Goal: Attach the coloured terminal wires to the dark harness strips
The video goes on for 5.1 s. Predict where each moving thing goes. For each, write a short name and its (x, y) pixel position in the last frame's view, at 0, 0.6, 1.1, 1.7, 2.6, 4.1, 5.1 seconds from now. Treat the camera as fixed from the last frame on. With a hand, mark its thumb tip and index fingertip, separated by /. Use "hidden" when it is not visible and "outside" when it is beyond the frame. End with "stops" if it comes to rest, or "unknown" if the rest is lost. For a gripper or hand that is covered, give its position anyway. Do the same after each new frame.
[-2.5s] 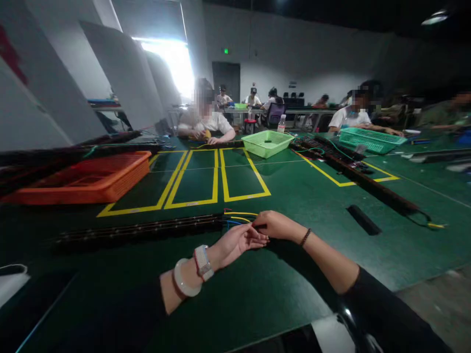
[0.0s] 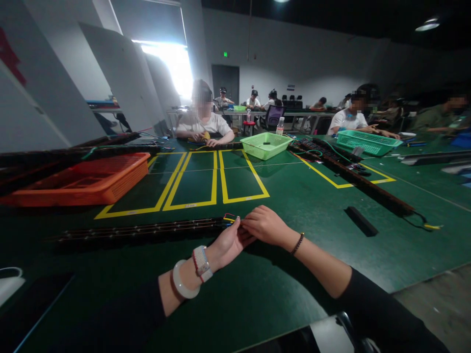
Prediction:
left hand: (242, 218)/(248, 223) (243, 218)/(252, 222) (244, 220)/(253, 225) (244, 220)/(253, 225) (244, 219)/(254, 222) (245, 220)/(252, 227) (262, 240)/(258, 248)
right hand: (246, 227)/(246, 228) (252, 228)/(253, 228) (257, 215)/(253, 216) (254, 217)/(252, 218) (255, 220)/(251, 219) (251, 226)/(247, 224) (234, 220)/(231, 206)

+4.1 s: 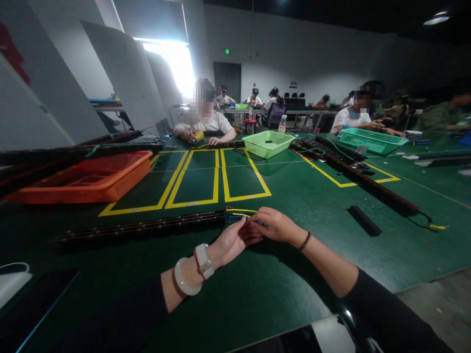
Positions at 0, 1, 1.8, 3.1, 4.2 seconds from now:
dark harness strip with short yellow and blue wires: (153, 227) (151, 227) (170, 207) (253, 146) (262, 143)
left hand: (247, 219)/(253, 225) (264, 239)/(260, 247) (265, 244)/(263, 253) (265, 239)/(264, 250) (127, 161)/(138, 162)
right hand: (253, 225)/(249, 223) (235, 218)/(233, 204) (231, 197)/(226, 183) (258, 136)/(259, 127) (235, 208)/(228, 203)

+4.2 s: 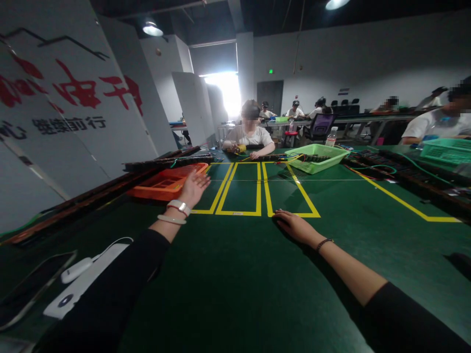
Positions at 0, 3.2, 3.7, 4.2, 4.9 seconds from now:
dark harness strip with long green wire and white cable tie: (169, 163) (220, 230) stops
left hand: (196, 171)/(202, 172) (156, 235)/(158, 227) (283, 268)/(292, 281) (298, 243)/(310, 255) (286, 236)/(289, 242)
right hand: (279, 223)/(271, 217) (280, 242)/(284, 235) (286, 247)/(288, 246) (287, 243)/(282, 241) (287, 248)/(285, 250)

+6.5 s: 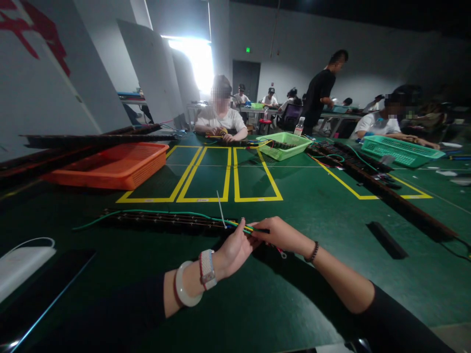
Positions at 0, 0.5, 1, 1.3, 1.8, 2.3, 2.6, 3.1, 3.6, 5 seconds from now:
left hand: (248, 219)/(263, 220) (249, 221)/(255, 228) (250, 223)/(255, 226) (249, 222)/(253, 226) (247, 220)/(249, 228) (249, 219)/(258, 223) stops
right hand: (253, 234)/(250, 237) (259, 234)/(252, 230) (258, 236)/(251, 232) (258, 240)/(258, 238) (256, 237)/(254, 236) (263, 220)/(257, 217) (263, 219)/(254, 212) (260, 230)/(257, 223) (261, 233)/(259, 231) (267, 231)/(264, 229)

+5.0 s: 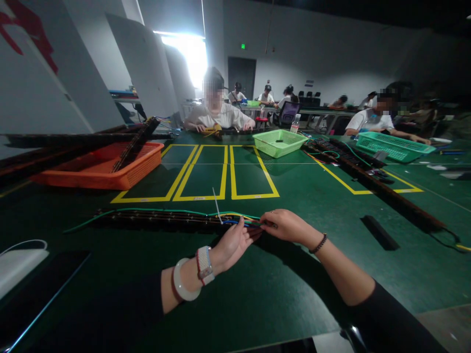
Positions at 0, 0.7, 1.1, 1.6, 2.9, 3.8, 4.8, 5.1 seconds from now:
left hand: (247, 218)/(257, 220) (244, 216)/(255, 228) (246, 216)/(257, 222) (257, 225)/(265, 241) (255, 224)/(264, 237) (246, 215)/(252, 221) (247, 216)/(259, 215) (246, 215)/(258, 216)
right hand: (264, 227)/(261, 225) (261, 220)/(258, 215) (259, 232)/(250, 226) (259, 223)/(255, 228) (243, 222)/(249, 220) (248, 223)/(249, 224) (248, 229)/(250, 233) (250, 229)/(249, 233)

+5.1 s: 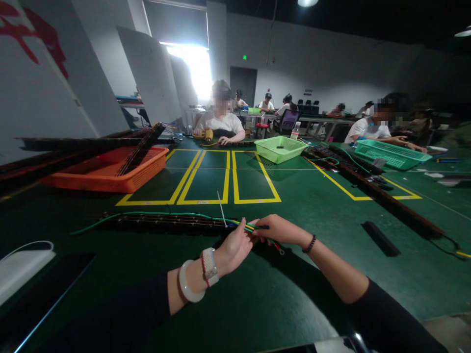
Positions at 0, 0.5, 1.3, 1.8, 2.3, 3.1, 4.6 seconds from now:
left hand: (249, 219)/(261, 220) (250, 221)/(258, 224) (250, 221)/(254, 227) (246, 219)/(256, 226) (246, 219)/(256, 226) (249, 221)/(258, 224) (249, 221)/(262, 225)
right hand: (253, 233)/(252, 237) (258, 234)/(255, 233) (257, 247)/(250, 246) (261, 219)/(257, 219) (261, 224)/(256, 221) (263, 225)/(256, 219) (269, 231)/(263, 229)

